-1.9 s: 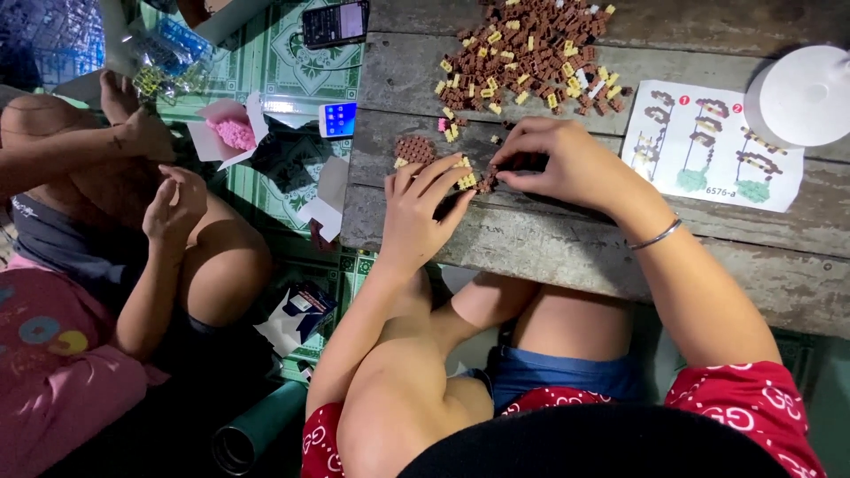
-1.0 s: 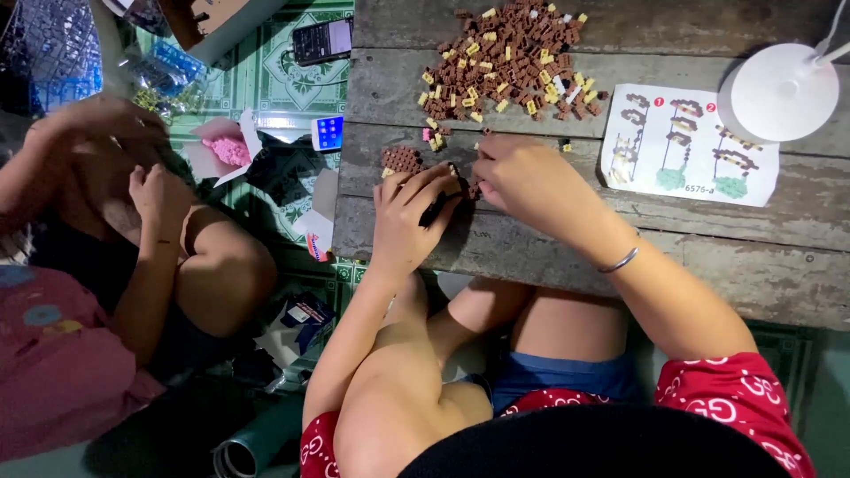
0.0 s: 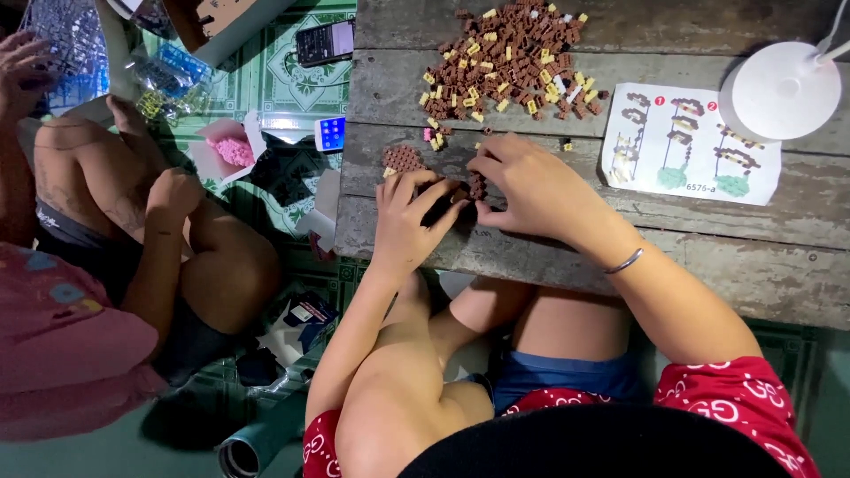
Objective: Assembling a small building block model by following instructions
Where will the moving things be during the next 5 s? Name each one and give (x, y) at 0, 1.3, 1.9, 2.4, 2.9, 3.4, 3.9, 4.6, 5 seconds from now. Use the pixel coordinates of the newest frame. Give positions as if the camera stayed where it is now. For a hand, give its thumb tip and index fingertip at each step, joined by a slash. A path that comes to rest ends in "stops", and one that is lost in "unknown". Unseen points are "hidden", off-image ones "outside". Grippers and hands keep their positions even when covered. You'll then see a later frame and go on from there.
partly built brown and yellow block model: (469, 190) (472, 193) (463, 208) (453, 194) (450, 190) stops
left hand: (458, 201)/(454, 184) (478, 214)/(452, 180) (456, 215)/(465, 188) (447, 199)/(457, 181) (444, 194)/(447, 178) stops
right hand: (476, 201)/(479, 173) (456, 125)/(467, 109) (466, 163)/(461, 157) (491, 182)/(479, 176) (481, 190)/(471, 178) (478, 188)/(473, 176) (471, 186)/(465, 173) (470, 188)/(465, 175) (468, 186)/(470, 181)

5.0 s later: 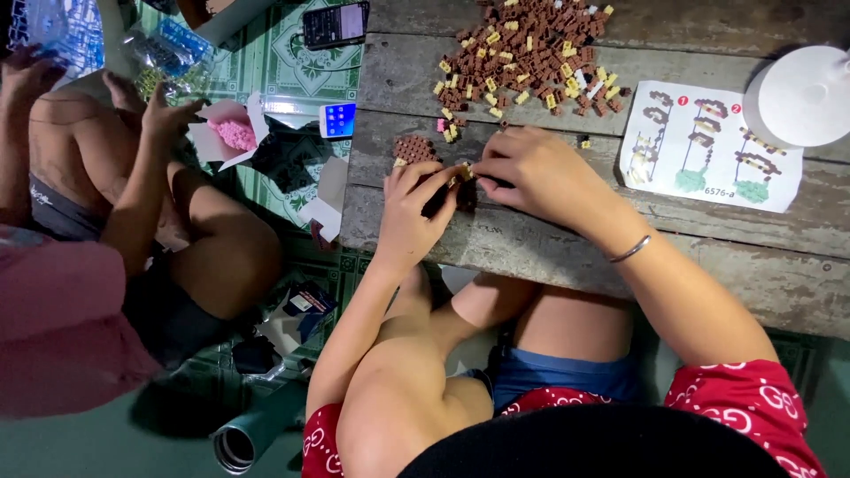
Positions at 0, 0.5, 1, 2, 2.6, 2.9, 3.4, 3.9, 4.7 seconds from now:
partly built brown and yellow block model: (465, 179) (466, 178) (464, 179) (469, 189) (469, 188) (469, 189) (479, 199) (487, 205) (486, 195)
small brown brick: hidden hidden hidden hidden hidden hidden hidden (482, 155) (475, 173)
left hand: (453, 185)/(459, 170) (452, 185)/(458, 169) (454, 186)/(455, 170) (463, 198)/(462, 171) (462, 197)/(462, 173) (461, 199)/(460, 173) (479, 208)/(460, 189) (463, 206)/(470, 182) (466, 200)/(465, 182)
right hand: (482, 179)/(484, 174) (489, 161)/(480, 149) (480, 145)/(481, 139) (481, 169)/(477, 162) (479, 169)/(476, 162) (479, 169)/(477, 164) (474, 119)/(478, 104) (483, 154)/(483, 146) (481, 177)/(482, 166)

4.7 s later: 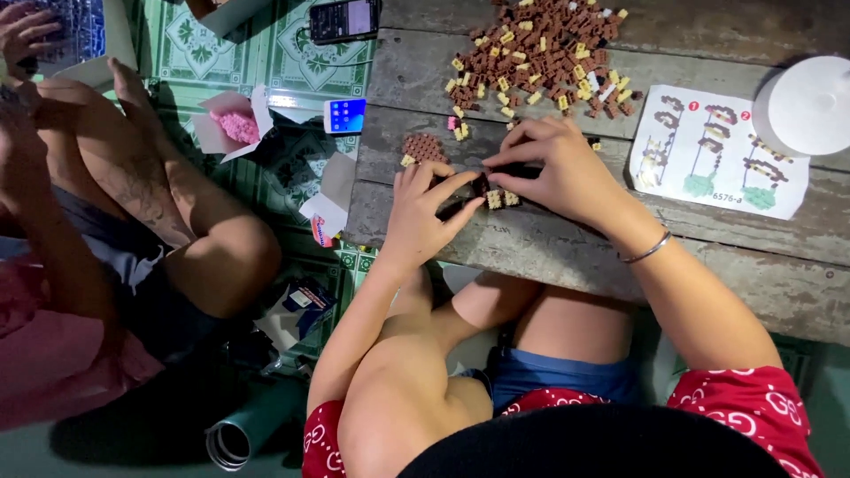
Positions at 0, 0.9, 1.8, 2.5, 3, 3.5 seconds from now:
left hand: (475, 198)/(474, 180) (476, 196)/(473, 179) (473, 196)/(473, 177) (492, 214)/(482, 161) (486, 210)/(482, 173) (466, 204)/(478, 166)
right hand: (492, 175)/(493, 164) (490, 177)/(488, 166) (495, 171)/(498, 166) (546, 97)/(551, 86) (510, 131)/(507, 120) (512, 160)/(505, 152)

